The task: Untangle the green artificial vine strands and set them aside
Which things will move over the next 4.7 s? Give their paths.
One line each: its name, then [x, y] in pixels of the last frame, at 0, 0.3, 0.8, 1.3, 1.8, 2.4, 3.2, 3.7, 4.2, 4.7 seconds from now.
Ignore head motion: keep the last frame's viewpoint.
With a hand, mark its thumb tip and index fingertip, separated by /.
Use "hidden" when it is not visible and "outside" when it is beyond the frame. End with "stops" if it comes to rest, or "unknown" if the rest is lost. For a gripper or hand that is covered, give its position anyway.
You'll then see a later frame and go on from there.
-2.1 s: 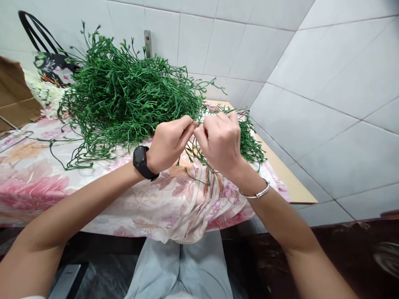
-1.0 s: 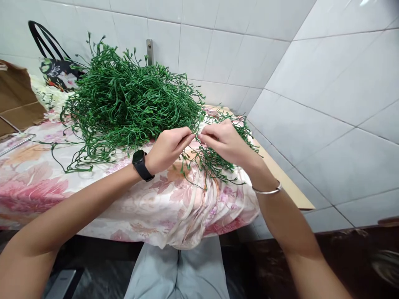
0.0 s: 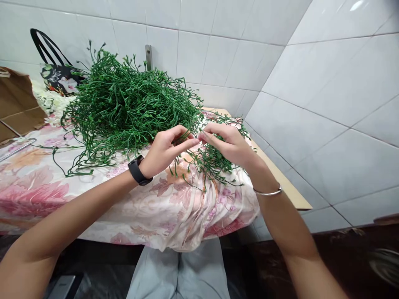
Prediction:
green artificial vine strand: [191, 136] [195, 129] [193, 133] [200, 153] [198, 151] [197, 138] [205, 127] [196, 134] [149, 116] [175, 149]
left hand: [198, 142]/[191, 142] [198, 141]/[192, 136] [189, 138]/[185, 142] [191, 145]/[192, 145] [194, 152]/[186, 154] [190, 142]/[179, 153] [191, 133]/[203, 133] [193, 139]/[206, 139] [158, 98]/[177, 105] [188, 124]/[187, 141]
right hand: [202, 135]/[202, 143] [198, 137]/[196, 137] [194, 145]/[198, 138] [196, 144]/[199, 148] [194, 148]/[200, 153] [196, 146]/[203, 154] [217, 128]/[217, 136] [198, 143]/[199, 136] [223, 134]/[218, 135] [189, 143]/[190, 154]

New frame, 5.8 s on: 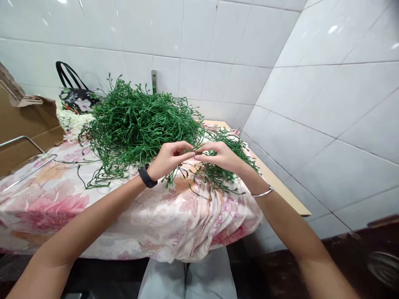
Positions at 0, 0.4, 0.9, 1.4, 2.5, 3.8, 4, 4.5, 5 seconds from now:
green artificial vine strand: [190, 154] [190, 151] [191, 153] [191, 150] [195, 153] [190, 144] [191, 148] [192, 155] [192, 155]
left hand: [196, 154]/[193, 154] [195, 152]/[186, 156] [191, 154]/[184, 159] [191, 148]/[185, 156] [200, 157]/[196, 156] [192, 148]/[191, 154] [192, 152]/[190, 156] [192, 159]/[190, 163] [192, 157]/[184, 161]
right hand: [195, 158]/[195, 159] [194, 152]/[200, 160] [193, 155]/[197, 163] [201, 147]/[208, 155] [199, 154]/[199, 155] [196, 154]/[194, 160] [193, 157]/[191, 161] [194, 160]/[195, 168] [192, 159]/[198, 166]

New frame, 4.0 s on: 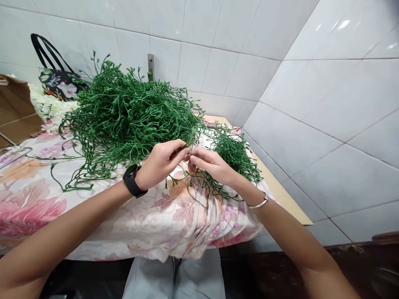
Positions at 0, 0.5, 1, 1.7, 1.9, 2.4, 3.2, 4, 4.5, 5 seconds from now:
green artificial vine strand: [189, 148] [190, 155] [189, 155] [183, 131] [182, 138] [88, 64] [169, 135] [169, 118] [179, 136] [174, 139]
left hand: [190, 152]/[187, 156] [189, 160]/[187, 164] [190, 158]/[180, 163] [190, 139]/[188, 147] [185, 137]/[182, 145] [121, 76]/[110, 77] [189, 119]/[191, 122] [179, 114]/[182, 113] [177, 124]/[178, 124] [181, 147]/[183, 133]
right hand: [191, 158]/[188, 162] [192, 162]/[192, 170] [190, 160]/[195, 168] [193, 154]/[195, 166] [193, 153]/[200, 169] [212, 148]/[220, 167] [207, 166]/[211, 161] [180, 154]/[183, 154] [207, 130]/[201, 134] [206, 135]/[199, 135]

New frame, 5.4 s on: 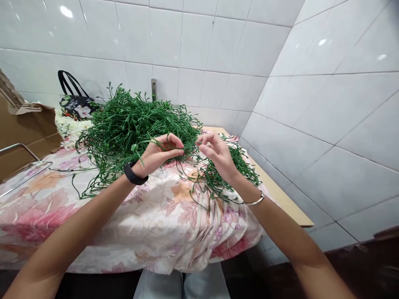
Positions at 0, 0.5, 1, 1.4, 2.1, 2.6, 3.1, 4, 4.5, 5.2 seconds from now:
green artificial vine strand: [163, 148] [176, 154] [169, 149] [168, 150] [168, 161] [172, 134] [183, 145] [173, 149] [175, 151] [170, 155]
left hand: [184, 150]/[181, 145] [187, 164]/[189, 154] [183, 146]/[177, 147] [184, 153]/[179, 146] [175, 154]/[189, 142] [181, 147]/[178, 134] [189, 154]/[191, 149] [189, 160]/[193, 142] [191, 163]/[193, 142] [192, 163]/[195, 147]
right hand: [200, 147]/[203, 146] [200, 146]/[197, 139] [208, 140]/[206, 139] [195, 157]/[198, 139] [199, 145]/[190, 148] [200, 146]/[205, 143] [191, 158]/[195, 148] [193, 156]/[191, 149] [192, 157]/[194, 156] [193, 157]/[190, 155]

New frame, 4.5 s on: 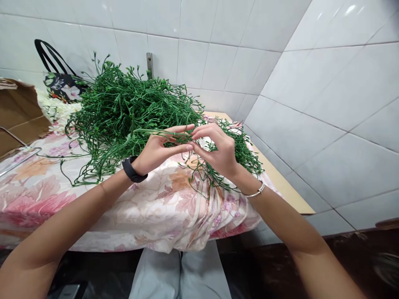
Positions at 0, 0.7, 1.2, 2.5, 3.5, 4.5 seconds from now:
green artificial vine strand: [173, 135] [168, 140] [168, 136] [196, 135] [143, 100] [171, 149]
left hand: [192, 149]/[194, 126] [193, 149]/[197, 131] [192, 148]/[187, 138] [187, 146]/[180, 153] [159, 118]/[156, 126] [192, 154]/[195, 125]
right hand: [193, 143]/[195, 141] [194, 143]/[191, 141] [193, 142]/[196, 144] [187, 149]/[192, 152] [231, 118]/[228, 124] [199, 141]/[195, 128]

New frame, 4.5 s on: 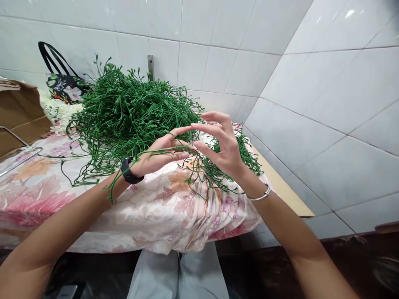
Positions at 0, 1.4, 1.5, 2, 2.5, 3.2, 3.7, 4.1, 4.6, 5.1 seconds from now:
green artificial vine strand: [170, 150] [166, 131] [169, 135] [171, 138] [184, 151] [185, 150] [186, 152] [178, 139] [175, 139] [183, 141]
left hand: [191, 155]/[194, 127] [184, 146]/[179, 133] [184, 147]/[181, 134] [187, 155]/[186, 148] [187, 157]/[179, 160] [186, 153]/[185, 154] [186, 156]/[181, 156] [179, 144]/[178, 146] [180, 142]/[184, 133] [184, 147]/[188, 134]
right hand: [197, 142]/[194, 129] [197, 143]/[195, 140] [193, 146]/[193, 141] [189, 150]/[190, 152] [190, 154]/[192, 155] [189, 153]/[190, 149] [186, 155]/[188, 157] [221, 131]/[220, 138] [204, 159]/[205, 153] [198, 147]/[197, 150]

